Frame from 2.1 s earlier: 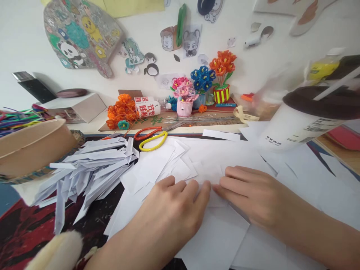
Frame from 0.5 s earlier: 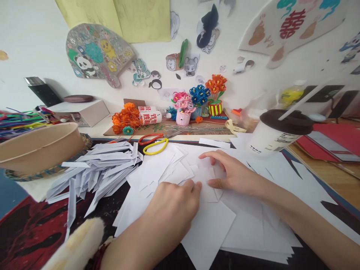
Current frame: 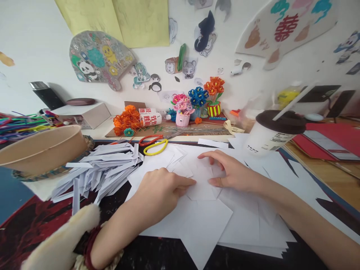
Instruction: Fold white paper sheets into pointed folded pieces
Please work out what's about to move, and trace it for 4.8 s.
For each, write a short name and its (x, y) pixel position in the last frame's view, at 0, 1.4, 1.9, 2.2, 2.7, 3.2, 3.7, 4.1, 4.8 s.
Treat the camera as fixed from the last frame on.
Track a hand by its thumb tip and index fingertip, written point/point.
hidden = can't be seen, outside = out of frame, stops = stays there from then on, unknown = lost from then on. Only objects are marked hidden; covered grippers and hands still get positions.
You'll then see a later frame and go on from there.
white paper piece folded into a narrow strip: (202, 182) (198, 174) (200, 168) (201, 182) (203, 188) (202, 187) (202, 189) (203, 188) (203, 186)
left hand: (181, 187)/(194, 185) (189, 172)/(188, 173) (186, 165)/(185, 162) (191, 178)/(191, 176) (192, 191)/(194, 184) (191, 190)/(195, 188) (190, 187)/(197, 189) (192, 186)/(198, 187) (189, 182)/(196, 181)
right hand: (211, 181)/(199, 160) (207, 166)/(204, 158) (211, 166)/(207, 170) (208, 176)/(205, 179) (208, 182)/(207, 185) (209, 184)/(208, 186) (212, 182)/(211, 191) (213, 180)/(211, 190) (213, 177)/(212, 186)

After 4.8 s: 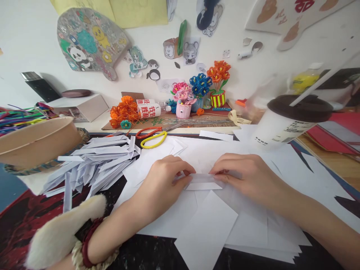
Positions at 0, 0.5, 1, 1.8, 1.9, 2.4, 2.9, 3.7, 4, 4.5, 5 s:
left hand: (188, 177)/(196, 177) (189, 176)/(199, 180) (192, 181)/(195, 188) (196, 184)/(197, 187) (196, 183)/(197, 189) (194, 183)/(195, 192) (192, 181)/(193, 192) (186, 194)/(195, 188) (182, 186)/(186, 190) (189, 182)/(195, 182) (186, 185)/(194, 187)
right hand: (215, 172)/(213, 182) (218, 173)/(210, 185) (222, 177)/(208, 187) (215, 179)/(206, 186) (213, 180)/(204, 184) (218, 180)/(210, 190) (218, 179)/(210, 192) (221, 177)/(209, 182) (220, 178)/(211, 178) (215, 179)/(208, 175) (215, 183)/(216, 189)

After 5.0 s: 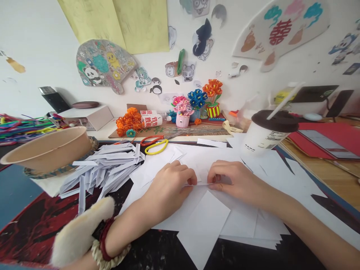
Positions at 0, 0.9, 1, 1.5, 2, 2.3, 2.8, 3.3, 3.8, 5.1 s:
white paper piece folded into a narrow strip: (202, 184) (203, 185) (202, 183) (203, 182) (201, 182) (191, 166) hidden hidden hidden hidden
small white rectangular paper sheet: (204, 225) (204, 225) (204, 225) (204, 225) (204, 225) (204, 225) (204, 225) (203, 228) (197, 146) (199, 153)
left hand: (187, 185)/(194, 187) (191, 188)/(187, 196) (192, 185)/(188, 191) (194, 184)/(198, 188) (200, 182)/(197, 185) (179, 165)/(179, 169) (118, 183)/(130, 176) (203, 227)/(197, 222) (193, 138)/(193, 144) (197, 149)/(203, 143)
right hand: (212, 184)/(213, 188) (212, 185)/(212, 191) (212, 182)/(212, 189) (209, 183)/(215, 193) (203, 179)/(205, 187) (218, 160)/(218, 167) (224, 156)/(222, 160) (226, 150)/(223, 155) (196, 139)/(182, 144) (201, 137)/(195, 153)

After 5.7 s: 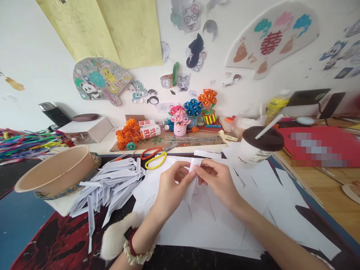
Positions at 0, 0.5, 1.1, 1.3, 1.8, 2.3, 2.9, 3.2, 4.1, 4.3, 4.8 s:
small white rectangular paper sheet: (192, 178) (191, 178) (192, 179) (192, 179) (192, 180) (191, 181) (193, 184) (195, 187) (196, 192) (199, 185) (198, 179)
left hand: (196, 170)/(193, 168) (196, 170)/(193, 176) (195, 170)/(194, 177) (196, 170)/(195, 177) (196, 170)/(195, 177) (196, 171)/(196, 177) (197, 173)/(195, 178) (198, 174)/(195, 180) (193, 168)/(192, 183) (203, 176)/(202, 185) (207, 181)/(201, 185)
right hand: (193, 167)/(195, 172) (194, 167)/(196, 170) (195, 167)/(196, 172) (195, 167)/(196, 172) (194, 168)/(196, 171) (194, 168)/(197, 172) (196, 167)/(197, 176) (196, 169)/(197, 177) (196, 172)/(200, 180) (201, 166)/(204, 174) (202, 163)/(206, 172)

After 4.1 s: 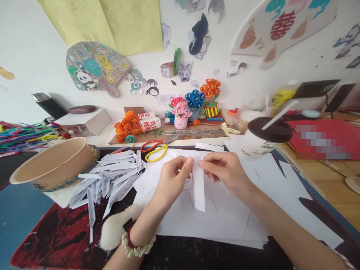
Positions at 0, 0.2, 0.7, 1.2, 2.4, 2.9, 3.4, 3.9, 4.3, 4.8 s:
small white rectangular paper sheet: (199, 184) (201, 177) (201, 171) (201, 168) (203, 163) (206, 160) (209, 159) (207, 161) (205, 160) (204, 164)
left hand: (196, 159)/(194, 174) (206, 168)/(205, 177) (210, 173)/(204, 176) (209, 174)/(204, 177) (208, 175)/(202, 179) (215, 173)/(209, 177) (212, 175)/(210, 183) (212, 173)/(208, 180) (212, 172)/(207, 179) (209, 168)/(206, 177)
right hand: (199, 163)/(203, 172) (204, 157)/(207, 165) (205, 154)/(209, 163) (207, 152)/(210, 161) (210, 148)/(209, 155) (210, 147)/(209, 152) (212, 145)/(212, 151) (210, 147)/(208, 152) (208, 149)/(206, 154) (206, 152)/(203, 156)

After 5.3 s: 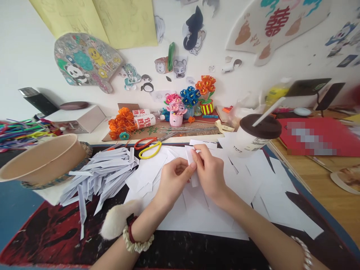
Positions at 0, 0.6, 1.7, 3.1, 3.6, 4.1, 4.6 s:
small white rectangular paper sheet: (192, 166) (191, 169) (191, 174) (176, 158) (176, 158) (176, 158) (178, 161)
left hand: (198, 163)/(194, 171) (195, 161)/(192, 172) (184, 156)/(183, 163) (173, 149)/(169, 161) (176, 152)/(172, 164) (165, 146)/(164, 157) (169, 148)/(168, 160)
right hand: (194, 152)/(192, 155) (193, 153)/(191, 157) (186, 154)/(186, 159) (180, 168)/(188, 177) (178, 167)/(185, 177) (177, 167)/(188, 182) (179, 167)/(179, 181)

